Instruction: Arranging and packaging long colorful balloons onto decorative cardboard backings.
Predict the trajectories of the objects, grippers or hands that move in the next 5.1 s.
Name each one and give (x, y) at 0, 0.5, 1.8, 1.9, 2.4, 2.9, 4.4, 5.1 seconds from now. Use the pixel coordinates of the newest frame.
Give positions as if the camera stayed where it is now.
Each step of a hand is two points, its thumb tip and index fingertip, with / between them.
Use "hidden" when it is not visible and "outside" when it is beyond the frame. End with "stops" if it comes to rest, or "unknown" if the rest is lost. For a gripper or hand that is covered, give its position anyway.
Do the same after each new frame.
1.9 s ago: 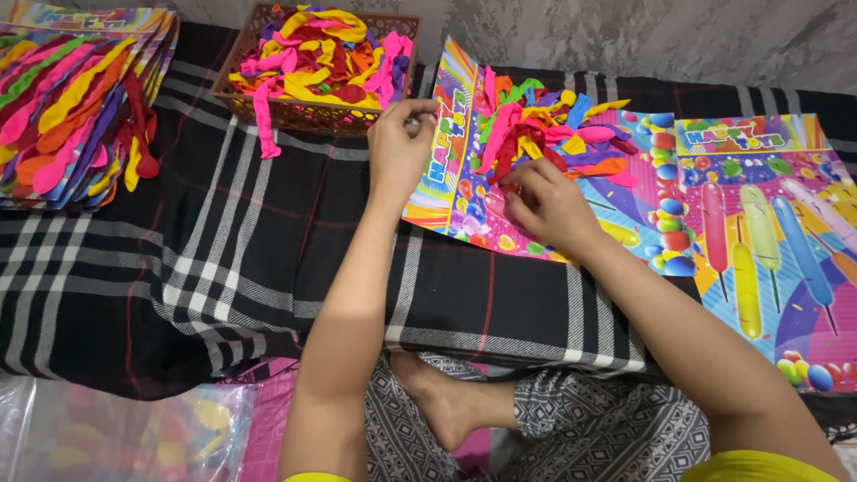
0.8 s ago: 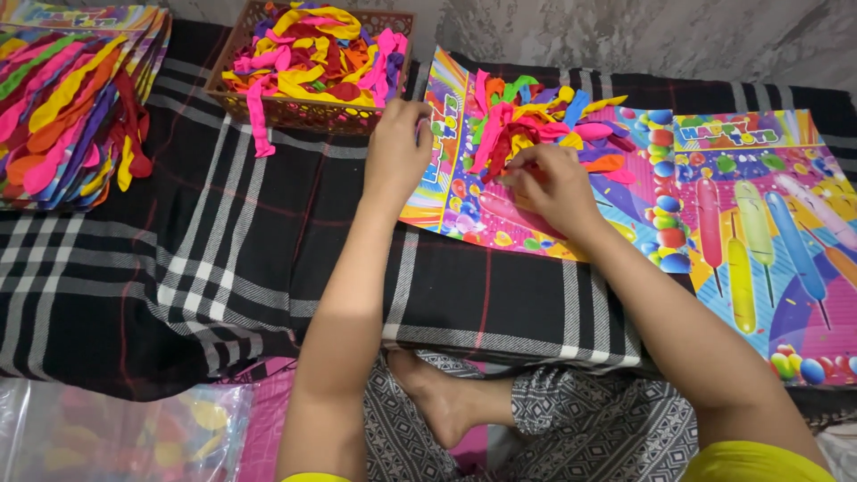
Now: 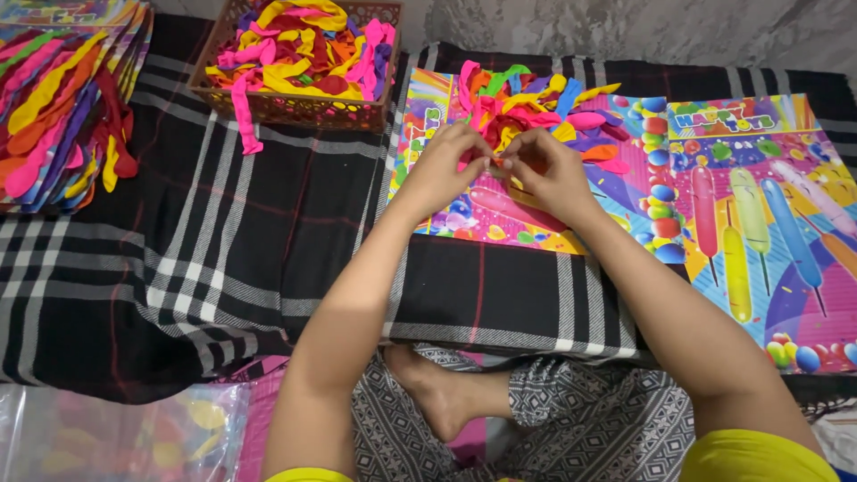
long orange balloon: (584, 154) (519, 142) (571, 135) (570, 135) (571, 135) (574, 132) (564, 129) (545, 134)
left hand: (487, 166)/(488, 157) (458, 149)/(466, 139) (477, 168)/(487, 145) (478, 166)/(487, 150) (478, 157)/(480, 154) (481, 160)/(483, 154) (393, 124)/(398, 127) (399, 111)/(399, 114)
right hand: (506, 164)/(509, 149) (539, 144)/(544, 146) (495, 162)/(492, 153) (496, 161)/(493, 153) (504, 151)/(497, 155) (499, 154)/(496, 150) (500, 171)/(500, 163) (493, 186)/(489, 177)

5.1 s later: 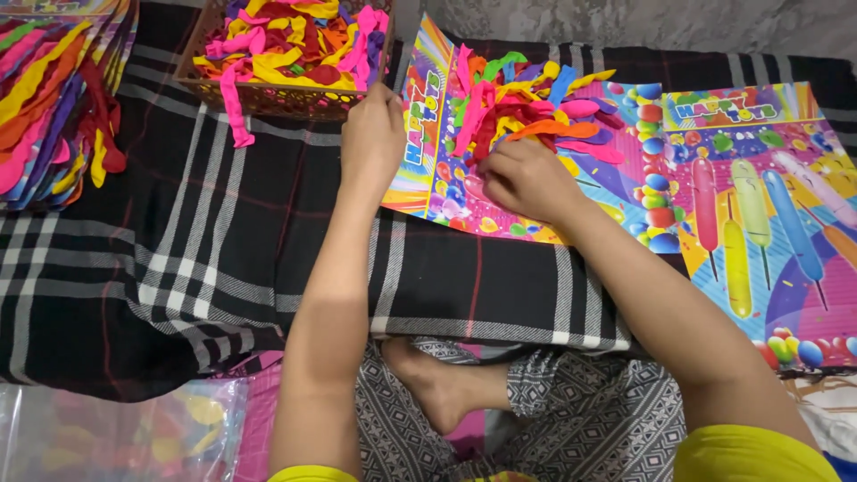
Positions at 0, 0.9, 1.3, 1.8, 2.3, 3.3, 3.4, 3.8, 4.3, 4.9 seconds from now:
colorful Happy Toys cardboard backing: (533, 155) (528, 156) (526, 153) (526, 155) (506, 175) stops
long orange balloon: (542, 127) (546, 127) (542, 128) (558, 125) (553, 132) (509, 151) stops
long green balloon: hidden hidden hidden hidden hidden hidden hidden hidden (299, 91) (299, 74)
left hand: (394, 105)/(393, 108) (394, 105)/(392, 110) (389, 104)/(389, 110) (396, 123)/(392, 113) (430, 181)/(427, 144) (287, 140)/(291, 108) (274, 135)/(277, 101) (251, 118)/(260, 90) (268, 79)/(258, 92) (259, 104)/(260, 85)
right hand: (490, 180)/(487, 171) (498, 178)/(486, 171) (490, 179)/(485, 173) (500, 163)/(502, 155) (496, 169)/(493, 159) (485, 113)/(478, 107) (462, 109)/(452, 104) (371, 95)/(358, 92) (327, 91)/(332, 91) (328, 70)/(329, 65)

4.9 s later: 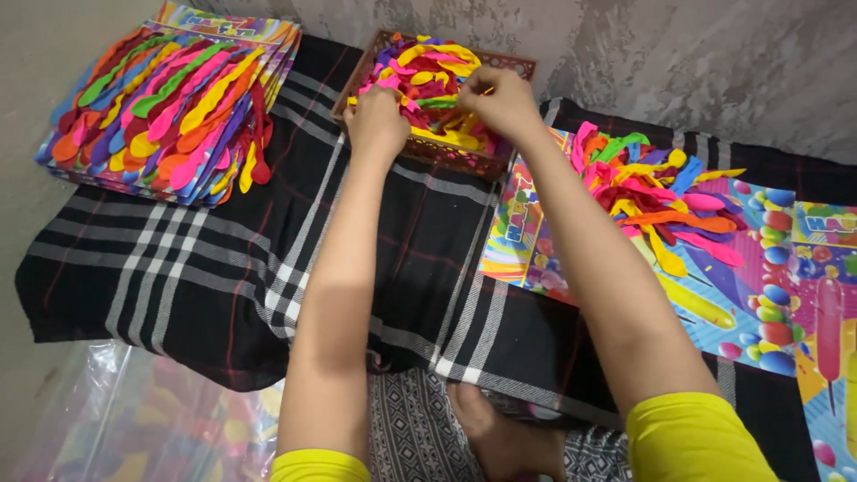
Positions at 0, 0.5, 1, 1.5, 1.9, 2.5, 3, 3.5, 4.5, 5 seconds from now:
long green balloon: (439, 102) (468, 108) (449, 105) (477, 98) (564, 129) (592, 179) (614, 218) (623, 224) (679, 218) (688, 215)
left hand: (395, 122)/(399, 105) (451, 110)/(454, 104) (433, 101)/(437, 92) (436, 103)/(438, 101) (496, 125)/(497, 124) (567, 191)/(581, 185) (587, 215)/(596, 205) (602, 223)/(599, 214) (596, 218)/(603, 210) (601, 218)/(605, 210)
right hand: (467, 103)/(467, 97) (491, 103)/(485, 89) (494, 103)/(487, 85) (520, 96)/(522, 98) (646, 115)/(638, 125) (647, 213)/(643, 193) (634, 229)/(630, 210) (645, 234)/(640, 221) (654, 222)/(634, 190) (633, 212)/(625, 201)

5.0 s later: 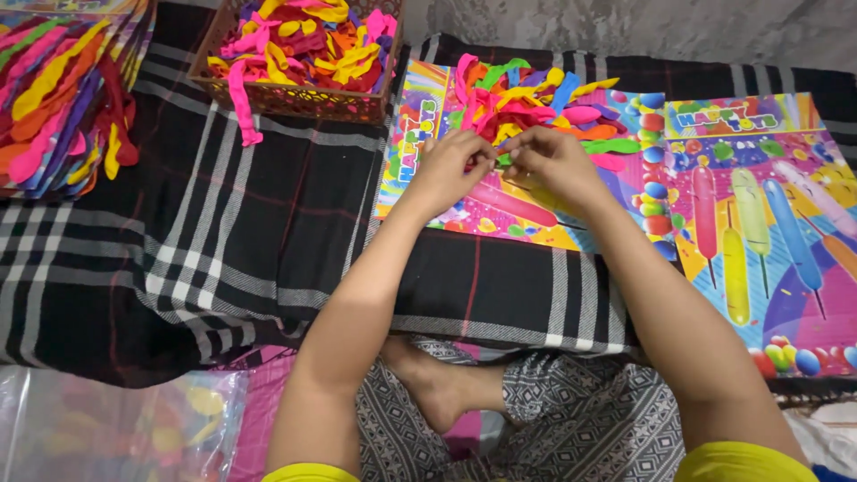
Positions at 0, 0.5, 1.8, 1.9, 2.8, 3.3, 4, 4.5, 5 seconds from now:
left hand: (490, 167)/(492, 159) (494, 172)/(495, 164) (485, 166)/(485, 158) (459, 148)/(457, 144) (397, 126)/(399, 130) (401, 116)/(403, 120) (401, 114)/(402, 115) stops
right hand: (516, 156)/(507, 147) (517, 157)/(509, 149) (509, 172)/(511, 166) (513, 172)/(516, 167) (511, 186)/(519, 183) (512, 178)/(510, 175) (509, 175)/(512, 171) (514, 185)/(510, 175) (517, 182)/(509, 172)

